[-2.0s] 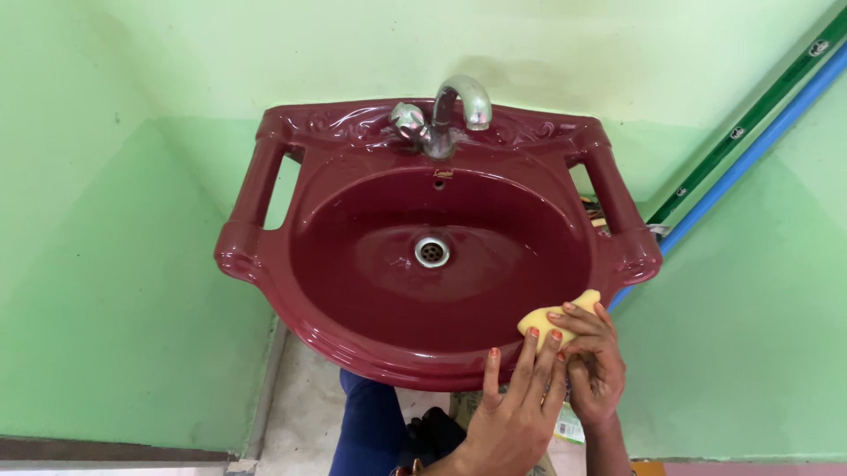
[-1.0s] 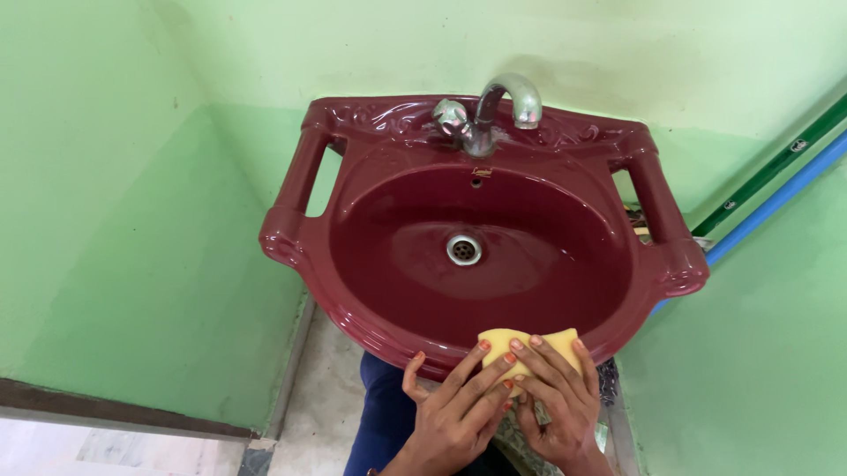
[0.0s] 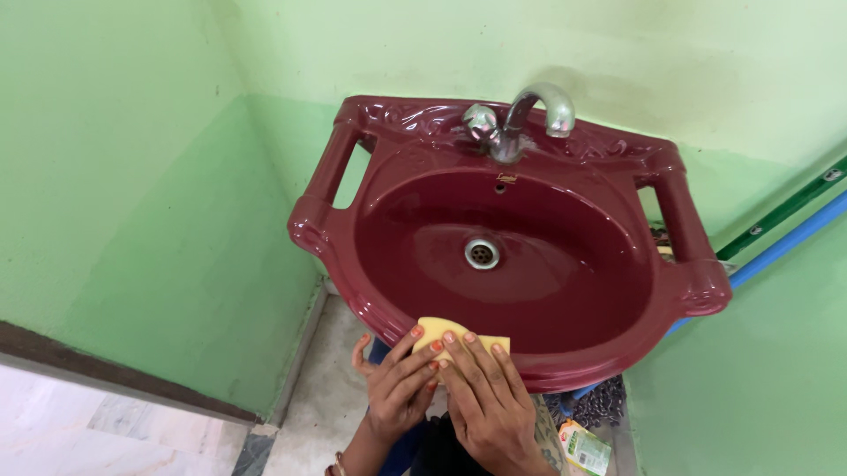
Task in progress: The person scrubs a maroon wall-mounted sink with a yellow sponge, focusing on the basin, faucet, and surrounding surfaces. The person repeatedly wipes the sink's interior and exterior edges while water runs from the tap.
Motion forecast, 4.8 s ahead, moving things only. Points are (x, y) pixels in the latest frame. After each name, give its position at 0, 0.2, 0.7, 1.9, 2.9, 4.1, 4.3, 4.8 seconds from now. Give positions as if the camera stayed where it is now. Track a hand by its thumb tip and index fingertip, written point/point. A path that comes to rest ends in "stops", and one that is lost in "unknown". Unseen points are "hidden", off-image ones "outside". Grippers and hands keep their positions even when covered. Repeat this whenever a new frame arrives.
yellow sponge: (459, 344) (435, 333) (359, 282) (375, 304) (349, 236) (368, 290) (384, 306) (443, 347)
left hand: (438, 374)/(436, 366) (413, 358)/(411, 354) (332, 299)/(334, 295) (356, 336)/(356, 324) (333, 255)/(332, 228) (355, 327)/(354, 311) (373, 347)/(371, 331) (422, 388)/(422, 374)
right hand: (452, 385)/(446, 357) (426, 375)/(422, 346) (337, 334)/(340, 291) (367, 355)/(363, 317) (355, 265)/(340, 235) (383, 336)/(361, 309) (394, 355)/(382, 335) (446, 401)/(429, 366)

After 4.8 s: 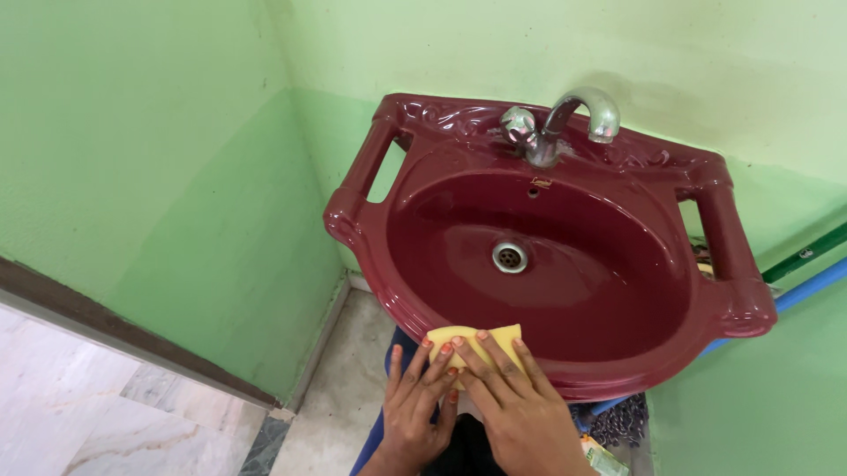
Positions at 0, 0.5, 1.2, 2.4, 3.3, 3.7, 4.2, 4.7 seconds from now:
yellow sponge: (474, 346) (389, 281) (450, 332) (546, 373) (638, 371) (699, 345) (714, 332) (680, 359)
left hand: (449, 386)/(451, 372) (380, 307)/(366, 286) (432, 362)/(425, 334) (509, 409)/(519, 383) (621, 439)/(624, 400) (694, 425)/(708, 374) (705, 403)/(720, 355) (666, 440)/(676, 388)
right hand: (475, 400)/(460, 364) (371, 330)/(375, 291) (441, 380)/(437, 340) (542, 402)/(540, 390) (649, 399)/(638, 389) (715, 369)/(707, 353) (737, 354)/(718, 338) (693, 390)/(680, 371)

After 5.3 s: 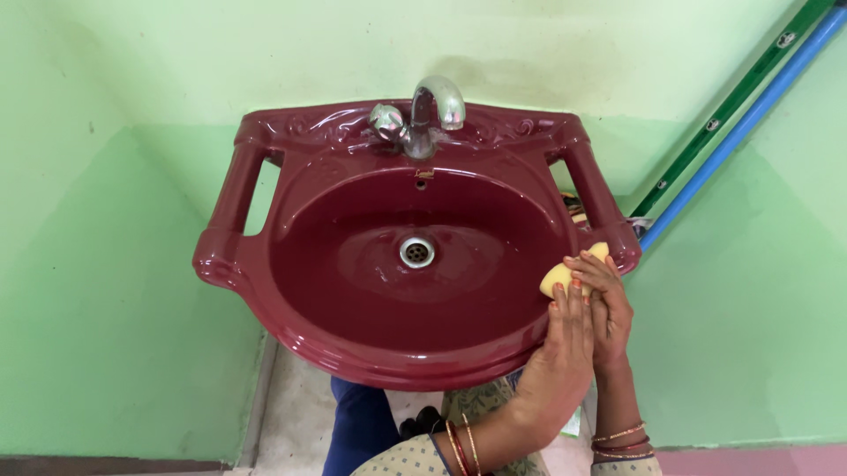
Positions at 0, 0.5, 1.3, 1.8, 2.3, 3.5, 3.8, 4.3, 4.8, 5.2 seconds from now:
yellow sponge: (573, 271) (535, 315) (545, 306) (523, 328) (569, 271) (520, 321) (521, 326) (446, 352) (427, 352) (366, 351)
left hand: (571, 345)/(583, 296) (538, 398)/(531, 345) (544, 389)/(540, 338) (525, 407)/(516, 357) (570, 347)/(578, 296) (515, 400)/(510, 353) (502, 408)/(508, 362) (425, 421)/(428, 384) (408, 391)/(408, 389) (345, 384)/(349, 379)
right hand: (594, 285)/(575, 275) (554, 342)/(534, 324) (561, 327)/(546, 316) (539, 354)/(521, 334) (592, 286)/(574, 275) (538, 344)/(518, 327) (536, 352)/(519, 334) (449, 374)/(437, 350) (420, 374)/(421, 357) (351, 383)/(355, 360)

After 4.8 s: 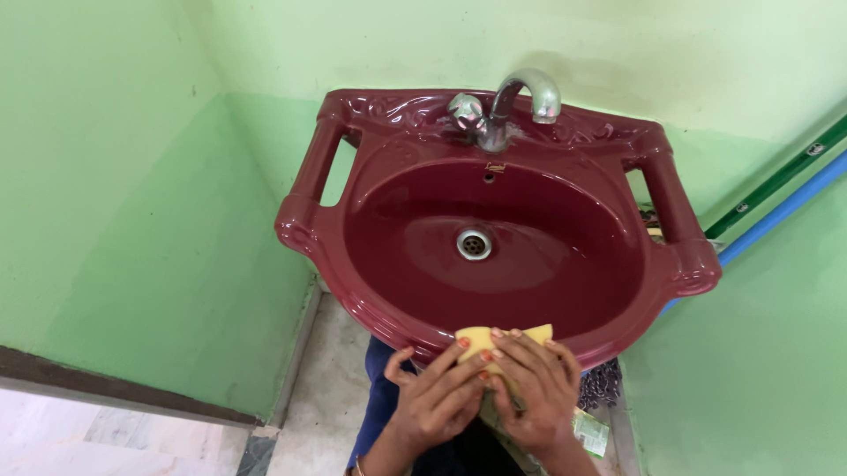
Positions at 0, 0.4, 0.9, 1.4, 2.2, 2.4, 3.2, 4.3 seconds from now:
yellow sponge: (502, 348) (441, 337) (416, 327) (337, 271) (334, 268) (347, 288) (328, 262) (407, 333)
left hand: (477, 383)/(479, 381) (414, 366)/(421, 362) (390, 345)/(393, 344) (319, 287)/(319, 285) (317, 294)/(322, 277) (328, 319)/(334, 303) (315, 283)/(310, 271) (392, 355)/(387, 347)
right hand: (493, 369)/(496, 351) (428, 365)/(434, 344) (405, 365)/(404, 334) (318, 318)/(321, 279) (322, 312)/(323, 273) (337, 337)/(339, 299) (316, 305)/(318, 267) (390, 373)/(394, 346)

